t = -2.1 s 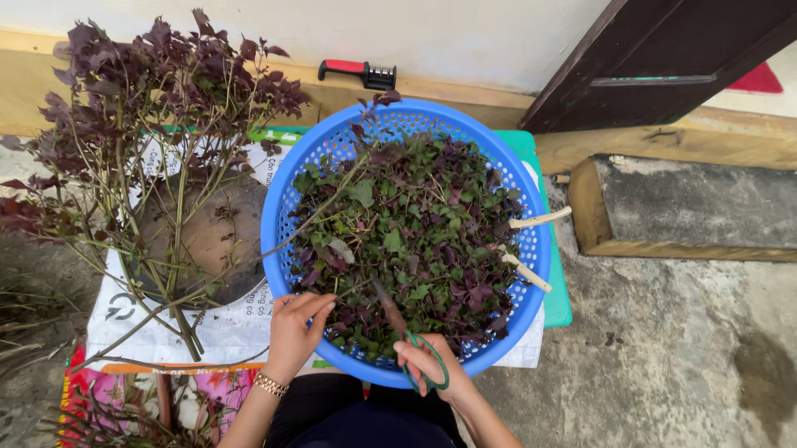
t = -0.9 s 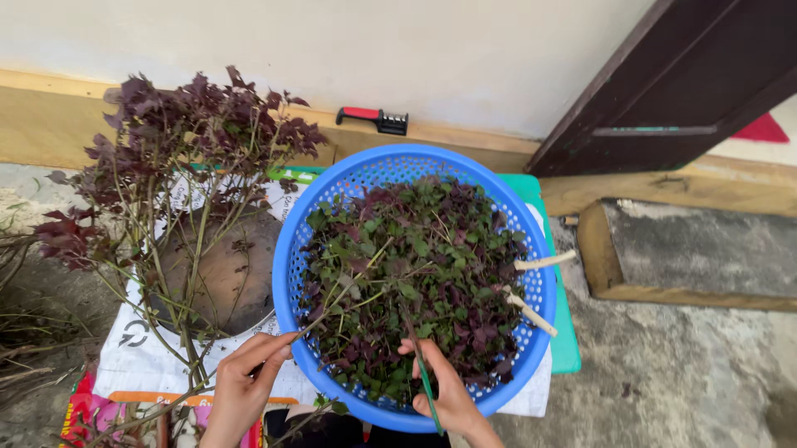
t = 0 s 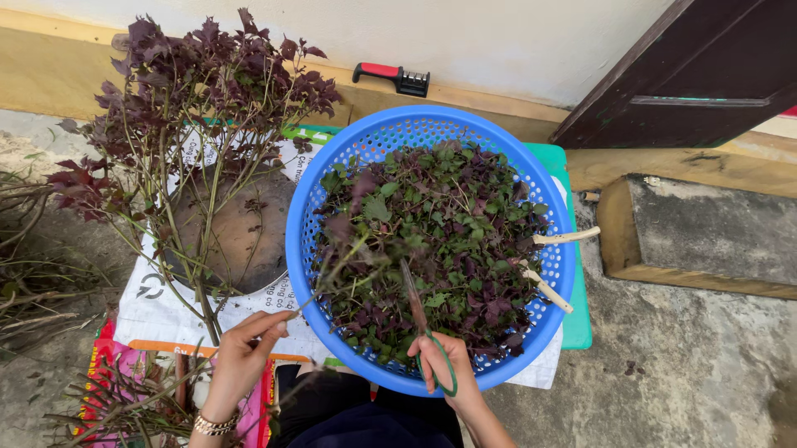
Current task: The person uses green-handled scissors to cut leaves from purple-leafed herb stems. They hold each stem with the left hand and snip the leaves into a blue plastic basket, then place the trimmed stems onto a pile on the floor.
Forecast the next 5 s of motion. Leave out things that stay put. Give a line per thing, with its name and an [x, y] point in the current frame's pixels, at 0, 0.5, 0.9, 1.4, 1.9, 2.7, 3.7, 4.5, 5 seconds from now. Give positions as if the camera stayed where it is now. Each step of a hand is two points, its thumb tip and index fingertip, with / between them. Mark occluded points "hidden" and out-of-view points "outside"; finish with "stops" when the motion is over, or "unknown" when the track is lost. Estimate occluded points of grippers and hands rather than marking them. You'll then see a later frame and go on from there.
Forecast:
green-handled scissors: [422, 326] [397, 335] [383, 348] [368, 347] [407, 349] [405, 344] [409, 343] [386, 356] [332, 321]
long forked herb stem: [289, 316] [260, 343] [219, 385] [271, 362] [300, 342] [318, 308] [338, 301] [193, 346] [70, 423]
left hand: [283, 327]/[290, 314] [252, 354]/[263, 342] [216, 397]/[223, 377] [261, 376]/[270, 362] [296, 350]/[304, 337] [318, 314]/[324, 301] [341, 306]/[346, 292] [188, 362]/[190, 340] [73, 436]/[59, 422]
right hand: [425, 337]/[414, 355] [396, 349]/[381, 337] [384, 372]/[369, 353] [356, 384]/[360, 336] [401, 358]/[394, 368] [402, 360]/[392, 359] [421, 348]/[394, 367] [388, 382]/[373, 369] [330, 355]/[346, 316]

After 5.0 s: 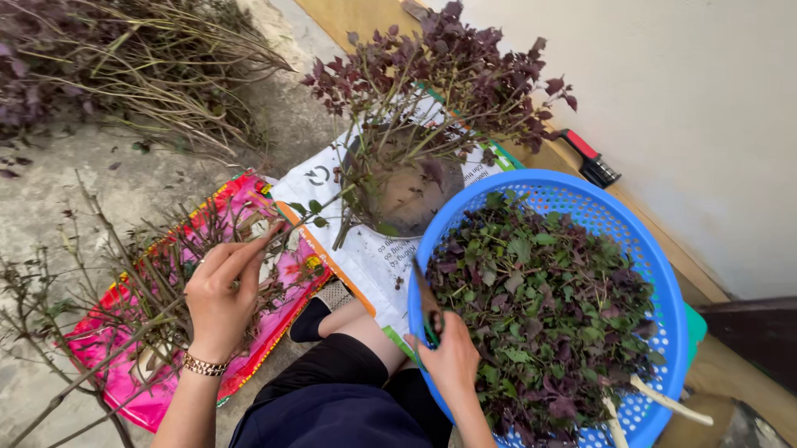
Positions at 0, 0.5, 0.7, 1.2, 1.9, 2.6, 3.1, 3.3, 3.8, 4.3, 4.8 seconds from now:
green-handled scissors: [430, 314] [405, 325] [417, 315] [471, 358] [460, 342] [455, 348] [463, 348] [471, 360] [430, 344] [392, 374] [436, 389]
long forked herb stem: [264, 245] [269, 248] [261, 251] [324, 287] [320, 291] [322, 292] [328, 296] [339, 297] [322, 277] [318, 277] [328, 302]
left hand: [258, 255]/[261, 240] [258, 263]/[262, 247] [259, 268]/[264, 251] [312, 297]/[328, 283] [309, 304]/[329, 291] [317, 303]/[335, 292] [329, 307]/[346, 298] [339, 305]/[354, 298] [320, 287]/[332, 273] [317, 287]/[324, 276] [329, 307]/[337, 297]
right hand: [410, 338]/[443, 318] [407, 345]/[424, 323] [417, 342]/[439, 327] [458, 358]/[466, 346] [447, 348]/[454, 343] [443, 361]/[448, 345] [458, 352]/[452, 359] [467, 362]/[458, 374] [412, 361]/[443, 340] [409, 361]/[413, 358] [433, 397]/[452, 372]

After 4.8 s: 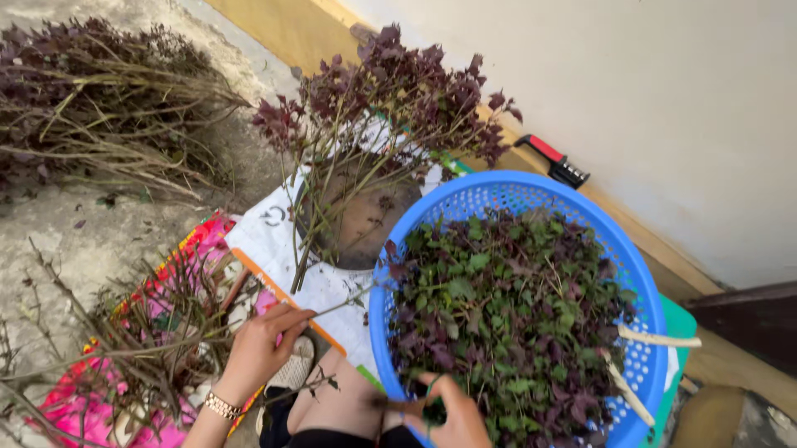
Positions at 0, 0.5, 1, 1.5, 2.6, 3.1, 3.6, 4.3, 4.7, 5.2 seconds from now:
green-handled scissors: [415, 406] [444, 381] [448, 390] [453, 391] [461, 396] [472, 397] [488, 393] [488, 408] [500, 416] [494, 406]
long forked herb stem: [299, 320] [311, 321] [320, 317] [360, 321] [390, 328] [406, 332] [394, 339] [398, 339] [395, 332] [349, 276]
left hand: [300, 325]/[309, 314] [311, 331]/[324, 319] [321, 317]/[335, 307] [362, 332]/[372, 321] [396, 336]/[407, 327] [411, 341]/[427, 329] [388, 349]/[408, 337] [398, 348]/[419, 336] [397, 341]/[415, 332] [350, 282]/[360, 267]
right hand: [412, 415]/[431, 387] [433, 396]/[437, 380] [437, 387]/[444, 378] [435, 402]/[455, 385] [437, 414]/[475, 397] [461, 409]/[469, 421] [472, 405]/[487, 407] [485, 412]/[474, 437] [505, 422]/[473, 436] [483, 414]/[466, 422]

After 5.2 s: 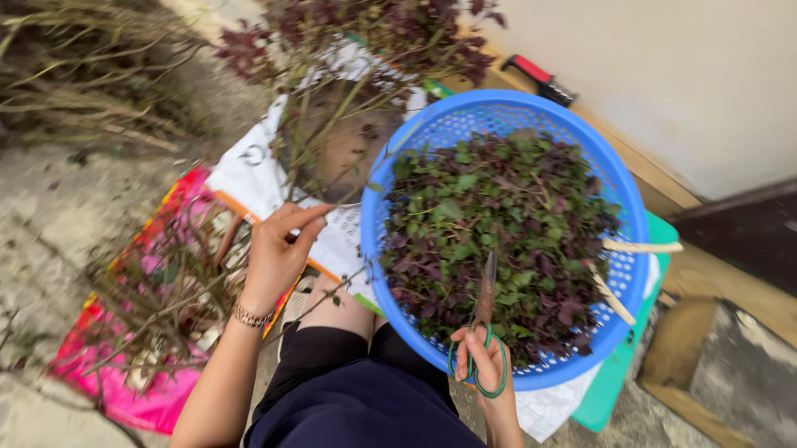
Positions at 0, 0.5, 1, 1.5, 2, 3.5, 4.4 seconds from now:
green-handled scissors: [482, 324] [437, 334] [471, 306] [478, 314] [472, 323] [452, 316] [484, 335]
long forked herb stem: [318, 217] [371, 202] [357, 256] [373, 240] [379, 225] stops
left hand: [320, 223]/[327, 206] [391, 198]/[399, 179] [388, 296]/[388, 286] [420, 308]/[433, 288] [409, 289]/[420, 271] [430, 286]/[432, 278] [350, 292]/[353, 300]
right hand: [472, 332]/[458, 341] [418, 361]/[423, 326] [471, 307]/[448, 318] [472, 318]/[458, 335] [464, 338]/[452, 330] [438, 316]/[445, 333] [479, 360]/[493, 358]

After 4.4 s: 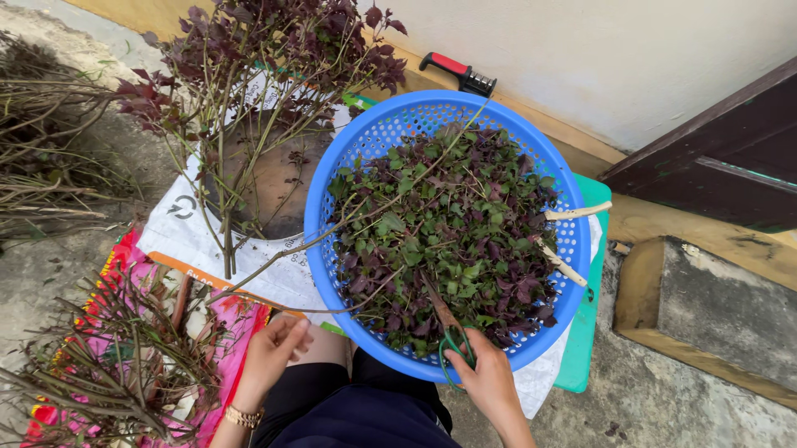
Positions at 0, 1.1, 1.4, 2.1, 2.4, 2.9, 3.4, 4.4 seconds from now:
green-handled scissors: [448, 325] [432, 327] [435, 318] [429, 324] [436, 325] [413, 322] [409, 317] [401, 328]
long forked herb stem: [314, 244] [320, 248] [322, 247] [334, 243] [321, 238] [324, 239] [319, 236] [327, 237]
left hand: [306, 319]/[312, 325] [325, 306]/[337, 306] [330, 302]/[342, 303] [329, 300]/[340, 302] [325, 292]/[338, 293] [335, 295]/[347, 294] [329, 294]/[341, 292] [324, 293]/[336, 295]
right hand: [448, 351]/[461, 345] [426, 331]/[432, 352] [449, 322]/[430, 348] [419, 331]/[426, 343] [447, 346]/[420, 346] [407, 340]/[400, 327] [398, 326]/[403, 339] [416, 329]/[386, 350]

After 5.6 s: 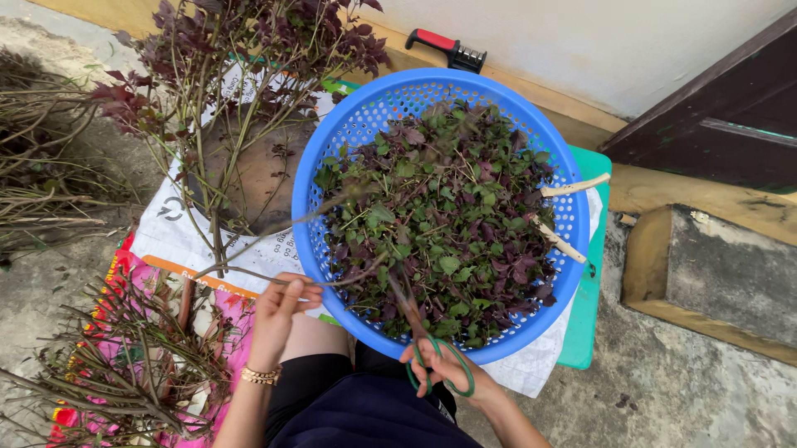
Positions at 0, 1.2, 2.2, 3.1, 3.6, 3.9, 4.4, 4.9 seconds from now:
green-handled scissors: [418, 332] [434, 278] [417, 293] [430, 302] [438, 296] [416, 319] [421, 323] [423, 318]
long forked herb stem: [305, 220] [23, 440] hidden hidden hidden hidden hidden hidden
short leafy herb sprig: hidden hidden hidden [318, 246] [359, 252] [357, 257] [351, 250] [356, 276]
left hand: [297, 283]/[308, 282] [112, 379]/[106, 363] [148, 265]/[146, 254] [278, 275]/[282, 263] [308, 290]/[312, 281] [310, 293]/[316, 286] [295, 283]/[304, 275] [307, 283]/[316, 277]
right hand: [434, 349]/[406, 361] [441, 294]/[438, 282] [425, 307]/[425, 297] [430, 324]/[420, 297] [438, 310]/[426, 312] [410, 354]/[407, 315] [412, 370]/[426, 322] [423, 341]/[425, 336]

